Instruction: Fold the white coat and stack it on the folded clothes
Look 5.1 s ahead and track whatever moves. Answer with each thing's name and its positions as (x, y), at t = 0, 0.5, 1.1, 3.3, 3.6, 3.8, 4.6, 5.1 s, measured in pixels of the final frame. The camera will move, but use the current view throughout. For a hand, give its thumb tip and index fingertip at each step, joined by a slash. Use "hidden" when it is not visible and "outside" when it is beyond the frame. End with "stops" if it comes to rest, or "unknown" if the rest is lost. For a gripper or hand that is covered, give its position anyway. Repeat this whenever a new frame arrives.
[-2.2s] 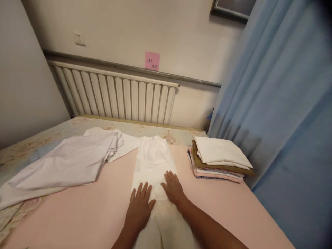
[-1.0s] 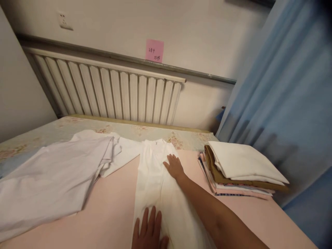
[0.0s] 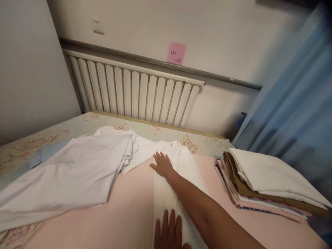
white coat: (174, 197) (174, 197) (174, 197) (198, 246) (189, 211) (187, 210) (192, 213) (185, 205)
right hand: (151, 164)/(154, 155) (198, 230)/(191, 206) outside outside (243, 223)/(238, 224) (225, 212)/(219, 213) (212, 238)/(208, 216) (209, 198)/(208, 191)

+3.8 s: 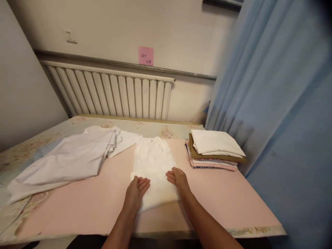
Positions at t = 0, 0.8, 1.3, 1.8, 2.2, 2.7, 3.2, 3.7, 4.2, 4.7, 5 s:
left hand: (139, 176)/(142, 178) (152, 190)/(152, 179) (150, 192)/(150, 180) (150, 192)/(150, 180) (148, 192)/(149, 181) (141, 174)/(142, 170) (141, 176)/(141, 172) (144, 167)/(144, 168) (157, 180)/(157, 172) (147, 185)/(145, 175) (128, 189)/(129, 185)
right hand: (172, 167)/(171, 169) (168, 185)/(167, 174) (172, 165)/(172, 162) (171, 168)/(171, 162) (172, 167)/(171, 168) (172, 168)/(171, 169) (171, 167)/(170, 168) (175, 165)/(173, 166) (162, 185)/(157, 175) (172, 185)/(171, 174) (180, 190)/(179, 179)

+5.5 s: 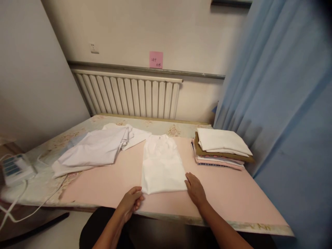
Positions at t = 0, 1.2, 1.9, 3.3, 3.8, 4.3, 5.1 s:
white coat: (162, 165) (163, 166) (162, 167) (163, 172) (163, 172) (163, 172) (164, 175)
left hand: (144, 191)/(143, 192) (145, 189)/(142, 197) (144, 190)/(142, 197) (155, 178)/(153, 169) (151, 205)/(155, 190) (141, 201)/(150, 190) (144, 199)/(152, 187)
right hand: (187, 181)/(185, 175) (189, 186)/(188, 180) (191, 188)/(189, 183) (175, 180)/(173, 170) (186, 205)/(181, 191) (190, 200)/(181, 190) (188, 207)/(182, 190)

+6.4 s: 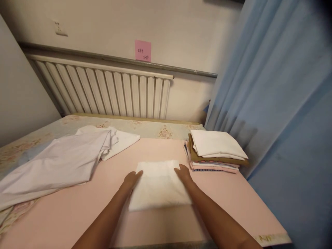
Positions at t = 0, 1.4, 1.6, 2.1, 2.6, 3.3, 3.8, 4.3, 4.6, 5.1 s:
left hand: (140, 172)/(139, 178) (148, 190)/(146, 179) (144, 194)/(141, 182) (127, 208)/(128, 212) (135, 210)/(132, 214) (128, 203)/(130, 203) (160, 178)/(157, 169) (148, 168)/(146, 161) (154, 172)/(151, 164) (159, 190)/(158, 179)
right hand: (177, 167)/(177, 170) (170, 192)/(171, 181) (174, 194)/(174, 182) (173, 203)/(169, 191) (172, 202)/(169, 190) (171, 203)/(169, 191) (173, 201)/(168, 189) (173, 200)/(168, 188) (173, 200)/(168, 188) (172, 199)/(173, 186)

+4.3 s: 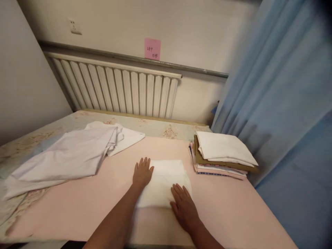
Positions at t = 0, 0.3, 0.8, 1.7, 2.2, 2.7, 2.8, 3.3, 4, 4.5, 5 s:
white coat: (164, 183) (164, 183) (164, 183) (163, 184) (162, 187) (159, 200) stops
left hand: (152, 167)/(149, 159) (157, 171)/(155, 163) (162, 190)/(161, 178) (138, 195)/(135, 189) (132, 201)/(132, 193) (146, 209)/(144, 194) (161, 206)/(160, 191) (170, 208)/(169, 192) stops
right hand: (175, 202)/(170, 189) (175, 201)/(171, 189) (174, 200)/(176, 187) (193, 197)/(192, 198) (194, 209)/(192, 200) (193, 224)/(191, 212) (193, 224)/(191, 213) (196, 198)/(193, 193) (181, 183)/(178, 174) (174, 181)/(173, 172) (168, 189)/(166, 179)

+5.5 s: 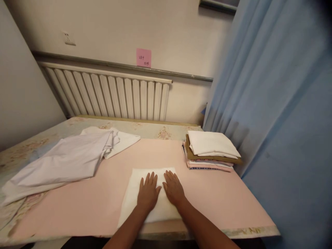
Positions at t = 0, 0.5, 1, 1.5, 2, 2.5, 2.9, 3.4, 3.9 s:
white coat: (154, 195) (154, 195) (154, 195) (154, 195) (155, 196) (153, 198) (153, 198) (155, 198) (186, 160)
left hand: (158, 186)/(157, 176) (146, 177)/(143, 169) (140, 182)/(137, 173) (139, 183)/(136, 174) (134, 189)/(132, 182) (133, 193)/(131, 200) (136, 194)/(137, 194) (137, 195)/(140, 188) (167, 153)/(165, 149)
right hand: (165, 183)/(164, 174) (165, 182)/(165, 173) (168, 180)/(169, 173) (158, 199)/(158, 186) (184, 196)/(183, 187) (177, 193)/(179, 197) (173, 193)/(172, 190) (175, 194)/(174, 188) (205, 154)/(201, 150)

